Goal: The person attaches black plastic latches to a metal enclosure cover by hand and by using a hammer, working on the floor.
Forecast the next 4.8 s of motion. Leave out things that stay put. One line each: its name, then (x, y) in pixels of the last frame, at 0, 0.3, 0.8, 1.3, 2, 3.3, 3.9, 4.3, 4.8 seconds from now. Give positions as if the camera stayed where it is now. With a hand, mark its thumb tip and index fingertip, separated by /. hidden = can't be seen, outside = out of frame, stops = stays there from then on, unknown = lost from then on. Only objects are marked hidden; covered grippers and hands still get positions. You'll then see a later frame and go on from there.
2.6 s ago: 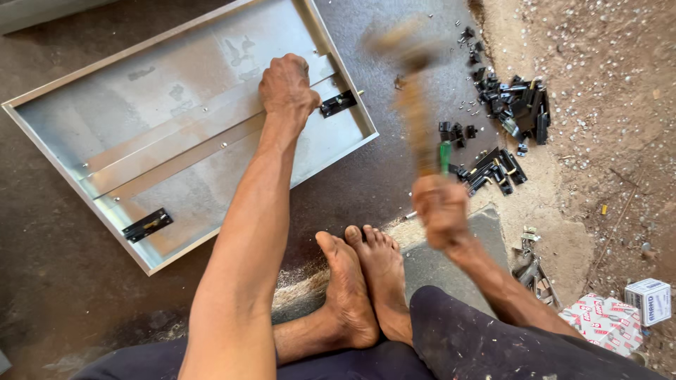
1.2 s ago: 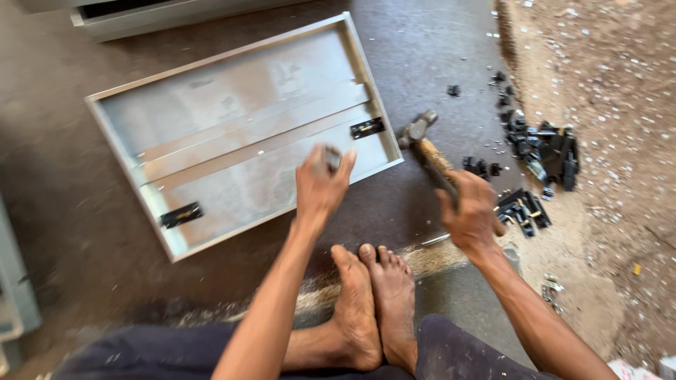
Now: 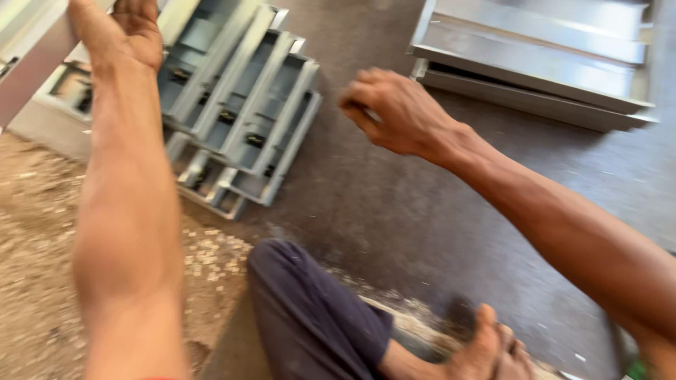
metal enclosure cover: (32, 53) (118, 28) hidden hidden hidden hidden hidden hidden hidden
metal enclosure cover: (539, 37) (539, 37) (539, 37) (539, 37) (516, 160) (501, 181) (501, 181) (501, 181) (486, 180)
black latch with brass pin: hidden hidden hidden hidden hidden (527, 232) (586, 207) (617, 193) (620, 190)
left hand: outside (175, 20)/(179, 26) (460, 275)/(453, 267) (520, 218)/(518, 211) (461, 230)/(459, 216) (469, 246)/(474, 223) (510, 210)/(516, 208) (542, 210)/(551, 200) (552, 212)/(557, 202)
right hand: (355, 114)/(353, 107) (414, 152)/(411, 147) (573, 307)/(573, 311) (507, 339)/(502, 330) outside outside (608, 244)/(606, 237) (581, 218)/(589, 210) (570, 221)/(576, 225)

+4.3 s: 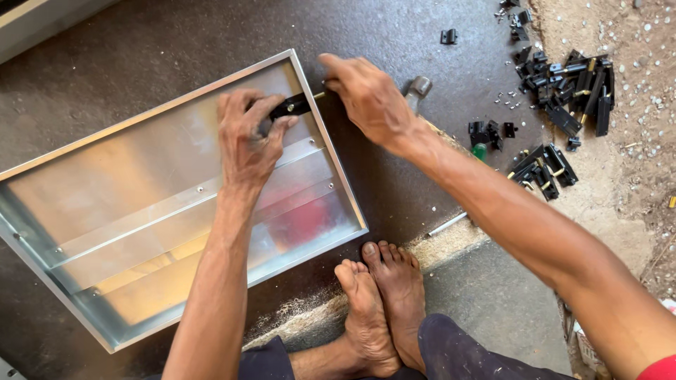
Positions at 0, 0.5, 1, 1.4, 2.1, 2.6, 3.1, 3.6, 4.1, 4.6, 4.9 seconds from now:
wooden-handled hammer: (438, 132) (438, 132) (442, 156) (377, 132) (380, 104) (408, 74) (428, 97) (431, 106) (404, 90) (387, 102) (475, 91)
metal enclosure cover: (174, 201) (179, 192) (198, 196) stops
black latch with brass pin: (290, 107) (301, 94) (310, 97) (307, 102) (303, 101) (321, 96) stops
thin steel punch: (448, 224) (448, 224) (448, 224) (448, 224) (448, 224) (450, 225) (308, 89) (316, 68) (315, 76) (302, 65) (327, 101)
left hand: (288, 118)/(281, 101) (298, 108)/(289, 95) (304, 111)/(296, 96) (300, 110)/(293, 108) (297, 111)/(287, 105) (428, 234)/(430, 228) (326, 117)/(328, 99) (314, 78)/(316, 60) (308, 82)/(313, 66) (302, 73)/(311, 61) (381, 127)/(393, 120)
right hand: (327, 87)/(326, 70) (320, 103)/(332, 95) (462, 191)/(486, 171) (409, 177)/(416, 187) (395, 153)/(404, 164) (419, 117)/(436, 138) (448, 147)/(462, 166) (454, 155)/(449, 168) (444, 166)/(451, 181) (426, 158)/(434, 174) (494, 150)/(495, 176)

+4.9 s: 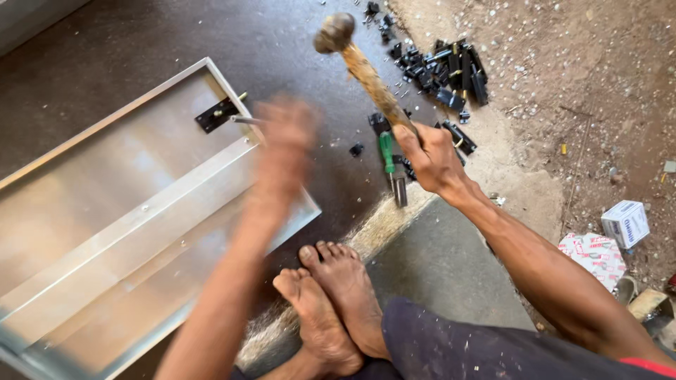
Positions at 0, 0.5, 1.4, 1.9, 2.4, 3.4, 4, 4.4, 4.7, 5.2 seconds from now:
wooden-handled hammer: (372, 84) (417, 113) (366, 147) (325, 117) (341, 119) (428, 139) (428, 139) (428, 139) (428, 139) (435, 130)
metal enclosure cover: (132, 224) (132, 224) (132, 224) (132, 224) (132, 224) (145, 218) (136, 228) (96, 250) (130, 273) (166, 238)
black latch with brass pin: (218, 114) (218, 114) (218, 114) (218, 114) (218, 114) (218, 114) (218, 114) (194, 100) (215, 97) (234, 109)
thin steel punch: (247, 120) (342, 137) stops
thick steel cylinder punch: (400, 191) (385, 149) (236, 99) (230, 98) (220, 85) (353, 157) stops
left hand: (306, 135)/(316, 126) (389, 170)/(401, 156) (233, 105)/(232, 86) (232, 104)/(228, 82) (230, 97)/(233, 79) (235, 124)/(218, 118) (263, 277)/(243, 278) (119, 267)/(101, 288) (238, 283)/(218, 298) (290, 260)/(273, 272)
right hand: (400, 130)/(412, 154) (436, 150)/(439, 175) (391, 181)/(402, 204) (355, 156)/(368, 178) (367, 161)/(374, 171) outside outside/(385, 5) (249, 134)/(251, 124) (314, 176)/(301, 147) (424, 159)/(441, 135)

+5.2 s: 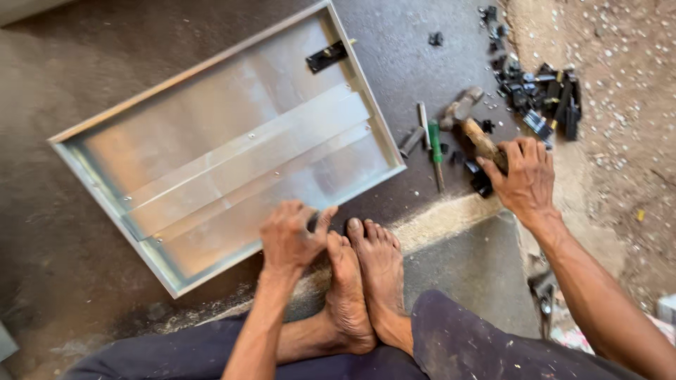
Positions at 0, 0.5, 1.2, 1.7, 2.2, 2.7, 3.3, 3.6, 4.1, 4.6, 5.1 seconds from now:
wooden-handled hammer: (486, 146) (418, 125) (405, 125) (393, 135) (403, 135) (514, 105) (458, 117) (521, 74) (390, 112) (386, 102) (392, 142)
metal enclosure cover: (232, 150) (237, 144) (244, 134) stops
black latch with brass pin: (327, 56) (334, 54) (342, 52) stops
thin steel punch: (424, 125) (424, 125) (424, 125) (424, 125) (424, 125) (387, 85) (331, 23) (338, 52) outside outside outside
right hand: (478, 161)/(501, 144) (430, 163)/(431, 169) (417, 159)/(421, 181) (409, 162)/(414, 186) (418, 164)/(411, 173) (508, 155)/(487, 178) (473, 168)/(460, 191) (509, 143)/(480, 162) (420, 155)/(422, 183) (417, 147)/(417, 170) (420, 180)/(414, 196)

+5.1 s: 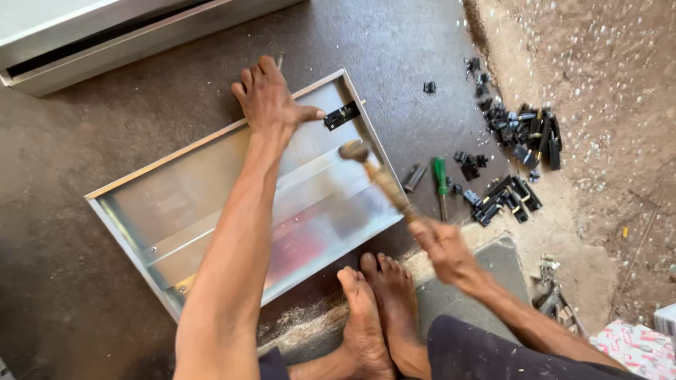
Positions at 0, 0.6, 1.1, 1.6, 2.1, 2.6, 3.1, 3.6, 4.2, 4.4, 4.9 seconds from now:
wooden-handled hammer: (387, 188) (424, 143) (440, 157) (440, 157) (440, 157) (440, 157) (440, 157) (440, 157) (440, 157) (440, 157) (438, 141)
metal enclosure cover: (254, 201) (249, 202) (364, 251) (187, 276) (208, 209) (214, 224) (214, 224) (214, 224) (170, 223) (186, 210) (175, 202)
black latch with brass pin: (341, 115) (328, 111) (428, 128) (286, 210) (110, 313) stops
black latch with brass pin: hidden hidden hidden hidden hidden (478, 216) (274, 205) (285, 196) (294, 190) (309, 180) (311, 181)
thin steel punch: (279, 63) (294, 95) hidden hidden hidden hidden hidden hidden hidden hidden (428, 185)
left hand: (319, 116)/(275, 67) (325, 113)/(301, 101) (416, 242)/(386, 229) (342, 283)/(338, 279) (298, 232)/(288, 228) (419, 237)/(413, 224) (267, 220)/(254, 200) (273, 197)/(278, 192) (288, 199)/(281, 187) (303, 191)/(297, 176) (304, 187)/(298, 182)
right hand: (417, 227)/(412, 241) (437, 178)/(448, 162) (428, 222)/(436, 203) (306, 260)/(300, 241) (498, 178)/(493, 165) (496, 228)/(492, 218) (462, 117)/(467, 111) (329, 181)/(328, 175) (314, 197)/(322, 191) (330, 189)/(340, 181) (458, 168)/(470, 171)

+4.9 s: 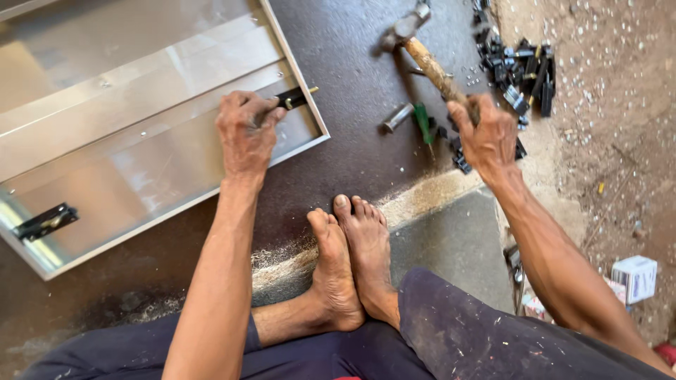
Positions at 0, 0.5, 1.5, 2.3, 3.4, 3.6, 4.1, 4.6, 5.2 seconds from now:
wooden-handled hammer: (435, 74) (336, 116) (390, 173) (365, 99) (443, 118) (403, 128) (456, 67) (506, 54) (413, 184)
thin steel punch: (416, 72) (416, 72) outside (289, 79) (458, 14) stops
thick steel cylinder punch: (397, 117) (397, 117) (397, 117) (397, 117) (312, 50) (272, 52) (289, 72) (287, 66) hidden
left hand: (282, 110)/(275, 103) (283, 105)/(275, 103) (323, 15)/(323, 8) (283, 89)/(286, 69) (315, 73)/(311, 44) (280, 70)/(279, 47) (286, 81)/(288, 59) (287, 75)/(288, 53) (309, 109)/(292, 89)
right hand: (453, 102)/(466, 109) (369, 160)/(377, 174) (411, 203)/(416, 219) (408, 154)/(404, 158) (452, 172)/(444, 193) (419, 177)/(417, 199) (454, 150)/(441, 167) (455, 135)/(432, 143) (431, 213)/(439, 215)

